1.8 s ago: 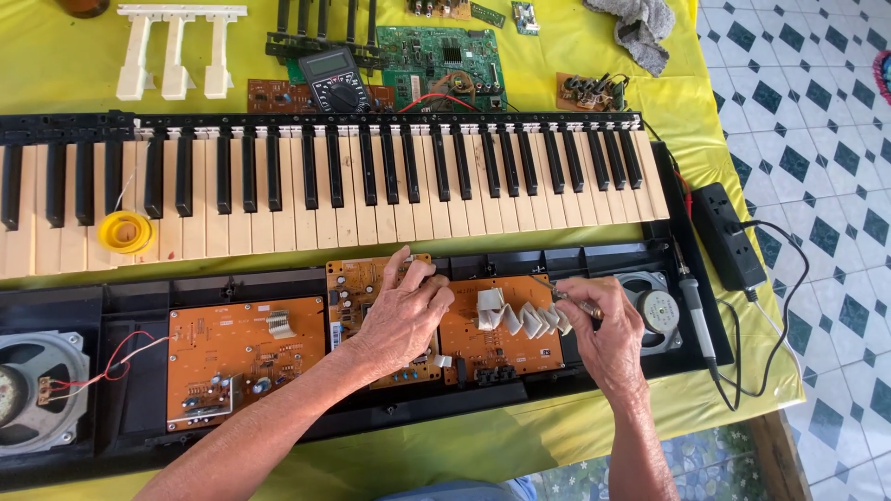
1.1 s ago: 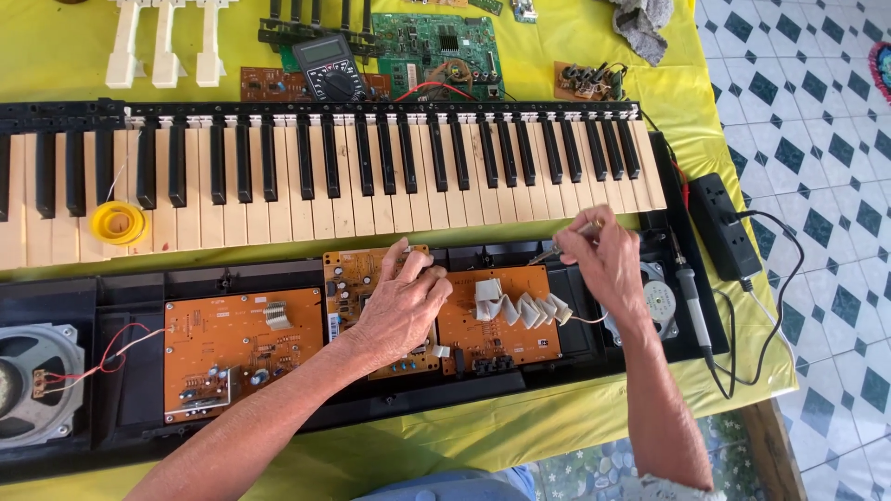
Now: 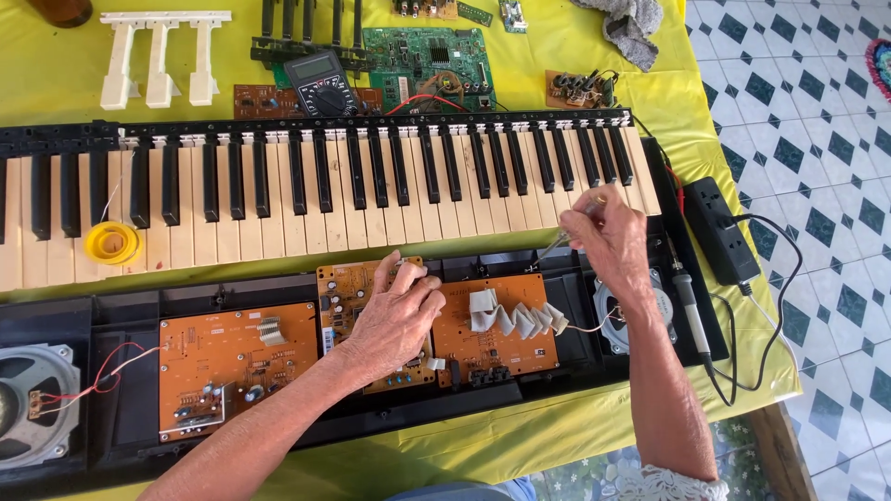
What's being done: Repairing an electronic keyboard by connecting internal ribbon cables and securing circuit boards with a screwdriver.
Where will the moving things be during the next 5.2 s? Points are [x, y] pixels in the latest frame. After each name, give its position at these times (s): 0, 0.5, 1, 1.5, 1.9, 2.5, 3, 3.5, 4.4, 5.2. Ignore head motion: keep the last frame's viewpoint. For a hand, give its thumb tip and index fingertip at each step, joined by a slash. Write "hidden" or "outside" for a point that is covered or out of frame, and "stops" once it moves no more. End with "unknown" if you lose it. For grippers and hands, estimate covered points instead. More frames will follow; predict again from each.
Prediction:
slim metal screwdriver with clear handle: [567, 234] [580, 283] [579, 291] [590, 313] [581, 314] [594, 300] [599, 302] [573, 333] [565, 331] [530, 289]
right hand: [561, 211]/[574, 211] [569, 277]/[584, 272] [569, 285]/[584, 286] [585, 312]/[602, 309] [577, 316]/[592, 311] [603, 297]/[609, 296] [613, 296]/[619, 301] [569, 327]/[589, 330] [499, 329]/[498, 297] [475, 308]/[472, 302]

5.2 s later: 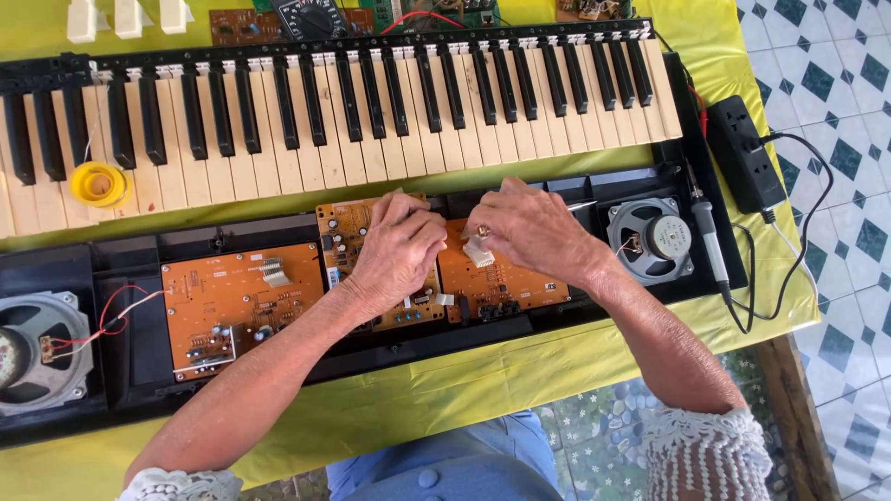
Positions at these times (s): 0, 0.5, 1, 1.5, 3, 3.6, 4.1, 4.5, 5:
slim metal screwdriver with clear handle: [540, 217] [577, 223] [534, 256] [527, 225] [512, 217] [512, 235] [507, 239] [433, 280] [436, 225]
left hand: [441, 239]/[438, 240] [464, 247]/[461, 249] [454, 239]/[467, 244] [481, 351]/[462, 325] [468, 347]/[459, 322] [469, 349]/[458, 322] [424, 300]/[436, 288] [399, 259]/[447, 271] [438, 250]/[442, 251]
right hand: [482, 239]/[479, 233] [513, 223]/[508, 226] [464, 249]/[459, 249] [485, 255]/[471, 263] [474, 261]/[475, 259] [472, 261]/[483, 268] [455, 257]/[465, 262] [447, 298]/[450, 299] [484, 302]/[484, 304]

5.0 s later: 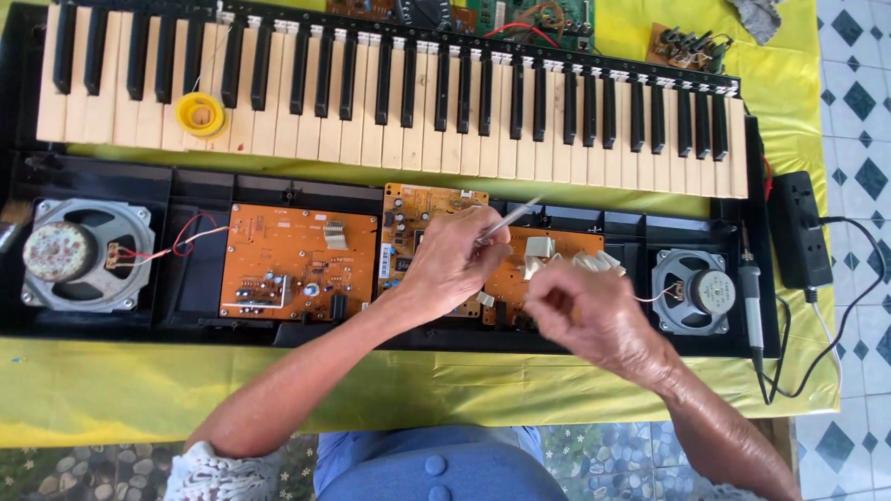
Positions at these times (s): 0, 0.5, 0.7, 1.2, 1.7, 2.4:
slim metal screwdriver with clear handle: [504, 223] [544, 215] [551, 208] [549, 180] [541, 185] [517, 191]
left hand: [499, 246]/[504, 249] [530, 250]/[529, 243] [532, 237]/[541, 224] [553, 220]/[554, 225] [540, 231]/[541, 229] [524, 223]/[519, 224]
right hand: [531, 306]/[533, 308] [530, 281]/[536, 273] [523, 270]/[528, 277] [565, 230]/[568, 235] [554, 227]/[549, 224] [522, 270]/[519, 277]

